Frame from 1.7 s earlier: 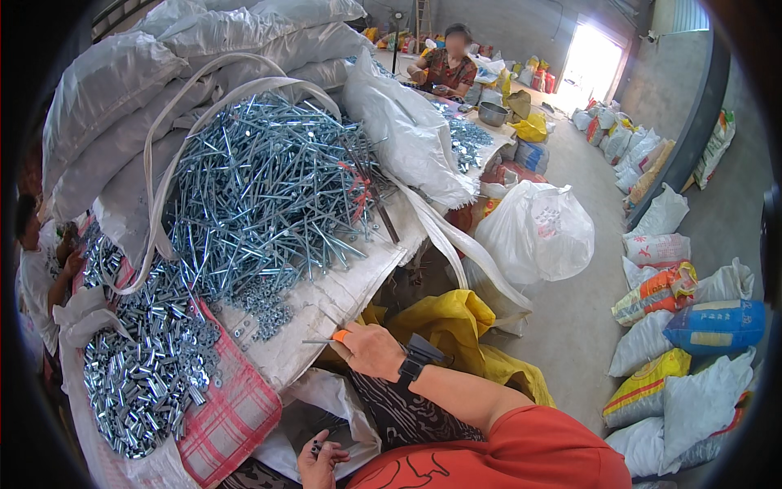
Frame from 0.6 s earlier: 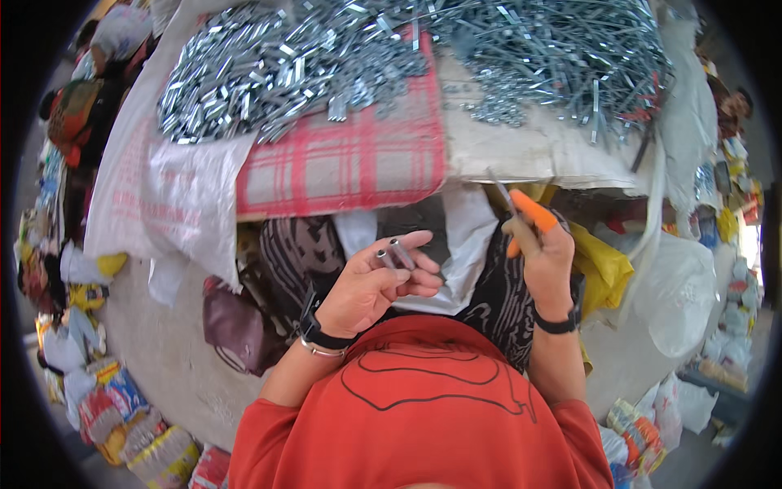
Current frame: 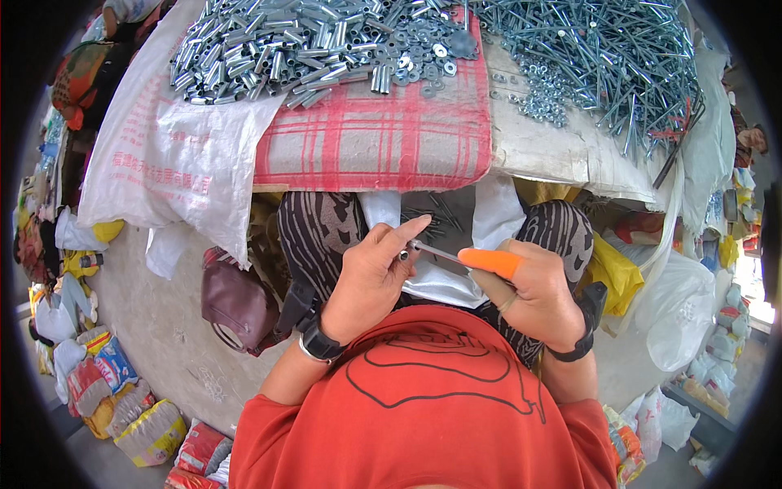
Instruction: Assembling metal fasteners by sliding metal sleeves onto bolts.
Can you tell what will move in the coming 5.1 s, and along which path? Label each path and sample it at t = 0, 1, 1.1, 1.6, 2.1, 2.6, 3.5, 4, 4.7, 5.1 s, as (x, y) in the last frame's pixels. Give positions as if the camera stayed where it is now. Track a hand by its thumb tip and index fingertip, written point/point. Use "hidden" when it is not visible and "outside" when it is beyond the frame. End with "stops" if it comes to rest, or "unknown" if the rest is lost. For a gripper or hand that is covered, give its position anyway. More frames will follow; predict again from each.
long steel bolt: (445, 256) (418, 207) (415, 207) (405, 197) (439, 206) (453, 219) (452, 217) (486, 228) (402, 172) (468, 202)
bunch of metal sleeves: (407, 252) (417, 235) (416, 233) (404, 227) (424, 235) (426, 235) (429, 242) (429, 249) (385, 212) (420, 250)
flat metal washer: hidden hidden hidden hidden (452, 166) (431, 230) (434, 235) (451, 242) (401, 190) hidden
small hex nut: hidden hidden hidden hidden hidden hidden (499, 161) (524, 212) hidden hidden
left hand: (405, 255)/(424, 218) (434, 235)/(443, 224) (433, 234)/(441, 224) (424, 226)/(430, 218) (438, 240)/(444, 223) (427, 240)/(438, 218) (435, 243)/(443, 227) (444, 255)/(450, 240) (423, 219)/(416, 225) (440, 249)/(438, 251)
right hand: (480, 278)/(469, 258) (490, 101)/(492, 94) (490, 103)/(493, 97) (439, 106)/(439, 109) (462, 177)/(459, 160) (476, 195)/(467, 188) (505, 164)/(507, 148) (486, 239)/(484, 207) (503, 225)/(444, 189) (450, 229)/(440, 206)

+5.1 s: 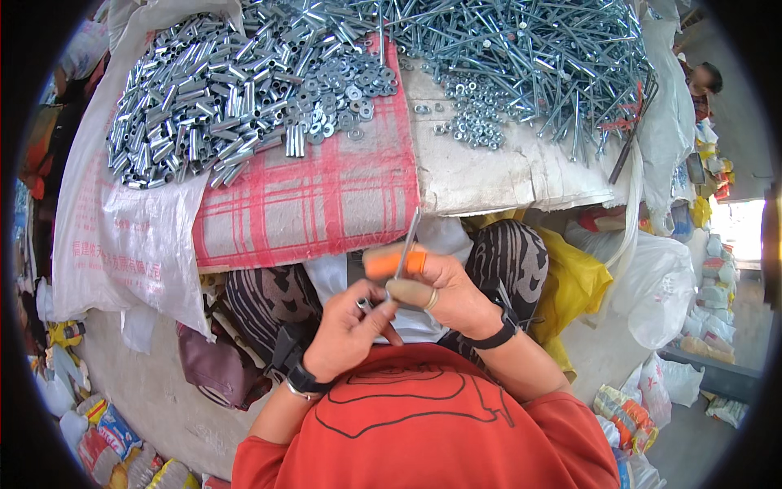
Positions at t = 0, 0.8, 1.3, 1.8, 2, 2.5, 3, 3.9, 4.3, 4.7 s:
long steel bolt: hidden hidden (463, 176) (467, 168) (482, 174) (475, 171) (447, 160) (422, 165) (409, 168) (590, 175)
bunch of metal sleeves: (367, 306) hidden hidden hidden hidden hidden hidden (259, 212) (397, 211) (399, 182)
left hand: (385, 302)/(385, 303) (227, 194)/(220, 172) (227, 186)/(223, 173) (217, 184)/(216, 174) (221, 188)/(218, 179) (211, 192)/(208, 177) (225, 182)/(213, 185) (255, 183)/(258, 185) (413, 211)/(409, 213) (394, 168)/(408, 184)
right hand: (390, 285)/(377, 261) (533, 119)/(529, 109) (466, 180)/(469, 162) (449, 180)/(448, 165) (461, 183)/(461, 169) (458, 181)/(454, 169) (436, 176)/(438, 168) (464, 177)/(461, 157) (429, 204)/(415, 193) (581, 208)/(589, 193)

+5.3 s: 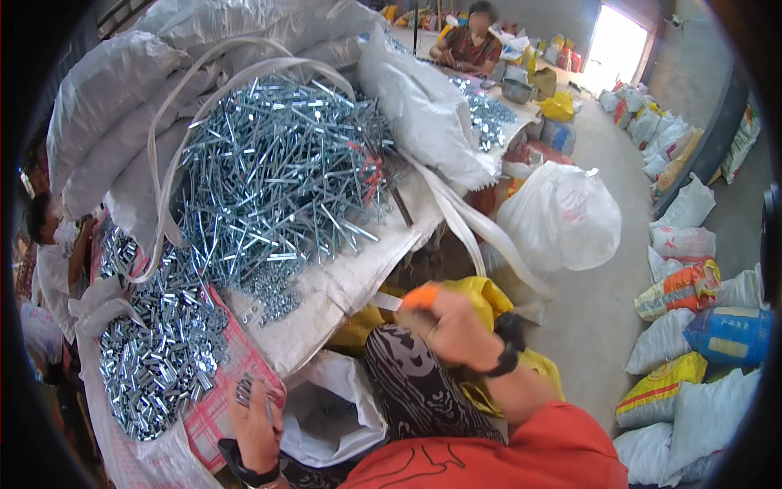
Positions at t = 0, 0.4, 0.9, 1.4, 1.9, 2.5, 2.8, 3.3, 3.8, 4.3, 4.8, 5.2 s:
long steel bolt: (393, 303) (299, 405) (293, 412) (293, 417) (295, 420) (298, 421) (298, 420) (305, 390) (290, 449) (301, 442) (284, 436) (285, 421)
bunch of metal sleeves: (246, 392) (281, 426) (279, 437) (296, 450) (300, 450) (303, 444) (303, 443) (284, 440) (271, 469) (289, 462) (299, 453) (299, 446)
left hand: (257, 387)/(262, 392) (291, 418)/(294, 412) (282, 430)/(283, 424) (318, 448)/(319, 446) (318, 445)/(320, 437) (320, 441)/(326, 440) (319, 439)/(326, 438) (289, 438)/(292, 420) (276, 463)/(275, 446) (287, 457)/(276, 439) (303, 439)/(306, 427) (304, 437)/(310, 427)
right hand: (405, 323)/(405, 313) (305, 430)/(298, 419) (302, 443)/(300, 432) (306, 444)/(305, 432) (310, 440)/(312, 431) (315, 439)/(319, 429) (315, 436)/(317, 427) (329, 409)/(313, 394) (321, 450)/(292, 442) (317, 445)/(293, 437) (284, 442)/(267, 418) (257, 313)/(251, 305)

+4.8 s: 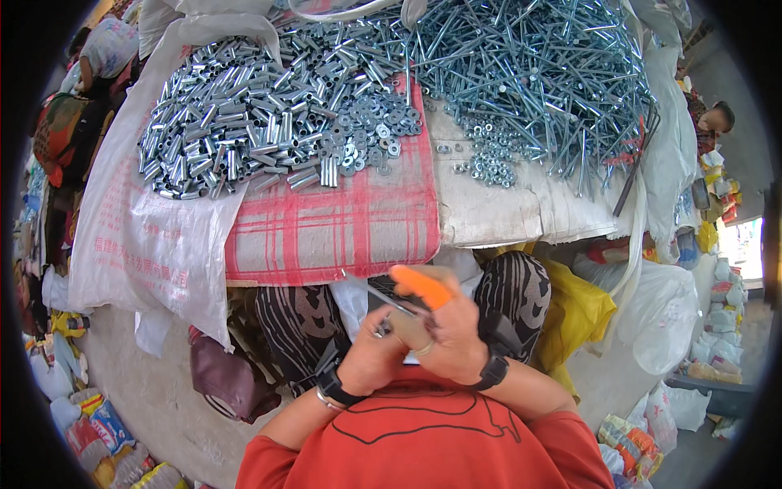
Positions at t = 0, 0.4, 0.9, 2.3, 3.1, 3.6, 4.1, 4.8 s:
long steel bolt: (393, 302) (388, 279) (364, 271) (403, 295) (390, 284) (402, 282) (402, 298) (416, 303)
bunch of metal sleeves: (384, 328) (382, 316) (354, 313) (380, 322) (376, 313) (381, 317) (372, 329) (368, 328)
flat metal washer: hidden hidden (384, 170) (392, 307) (388, 301) (394, 305) (386, 314) hidden
left hand: (407, 318)/(415, 305) (402, 312)/(411, 304) (375, 305)/(381, 292) (391, 319)/(394, 303) (394, 312)/(398, 296) (397, 316)/(400, 307) (386, 327)/(392, 317) (387, 336)/(386, 331)
right hand: (397, 314)/(404, 274) (452, 150)/(451, 137) (392, 179)/(390, 170) (423, 266)/(418, 260) (449, 207)/(454, 200) (704, 184)/(708, 170) (432, 286)/(425, 269) (410, 327)/(399, 310)

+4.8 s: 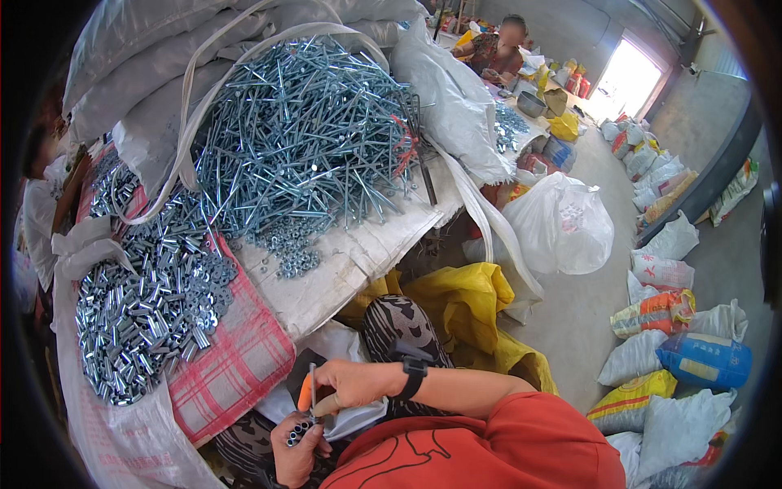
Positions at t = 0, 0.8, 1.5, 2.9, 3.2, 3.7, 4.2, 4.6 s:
long steel bolt: (313, 394) (251, 394) (292, 392) hidden hidden hidden hidden hidden
long steel bolt: hidden hidden hidden (318, 270) (318, 355) (322, 388) (294, 402) (257, 419)
bunch of metal sleeves: (299, 430) (255, 423) (288, 426) (279, 423) (291, 430) (306, 431) (259, 428) (269, 433)
left hand: (315, 428)/(315, 425) (276, 411)/(274, 412) (302, 417)/(308, 418) (297, 421)/(286, 392) (302, 420)/(292, 398) (302, 427)/(283, 393) (261, 415)/(273, 401) (274, 418)/(287, 412)
right hand: (312, 413)/(301, 406) (290, 406)/(265, 384) (303, 406)/(284, 397) (308, 281)/(299, 269) (323, 358)/(312, 347) (325, 398)/(312, 389) (311, 415)/(290, 398) (262, 332)/(255, 321)

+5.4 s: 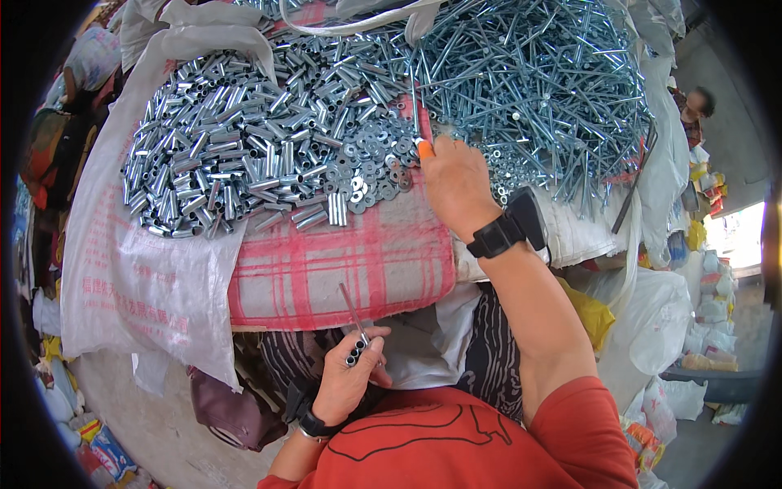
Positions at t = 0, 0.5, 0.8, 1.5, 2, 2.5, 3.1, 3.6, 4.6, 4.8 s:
long steel bolt: (354, 315) (367, 316) (380, 306) (413, 318) (431, 323) (416, 324) (426, 328) (440, 337) (431, 330) (397, 317)
bunch of metal sleeves: (357, 352) (366, 353) (374, 350) (393, 356) (401, 351) (402, 352) (395, 352) (398, 361) (413, 360) (384, 345)
flat metal washer: hidden hidden (410, 211) (430, 293) (412, 337) (411, 341) (406, 342) (414, 351) hidden hidden
left hand: (377, 344)/(385, 335) (391, 345)/(396, 336) (398, 343)/(401, 331) (411, 354)/(415, 338) (411, 348)/(416, 331) (418, 352)/(423, 338) (403, 352)/(408, 337) (407, 360)/(402, 357) (420, 348)/(411, 350) (407, 338)/(398, 341)
right hand: (433, 165)/(433, 162) (449, 219)/(442, 203) (417, 217)/(414, 206) (442, 299)/(438, 288) (454, 308)/(447, 298) (496, 222)/(501, 214) (452, 325)/(443, 310) (465, 332)/(461, 316) (467, 336)/(422, 309) (468, 336)/(415, 317)

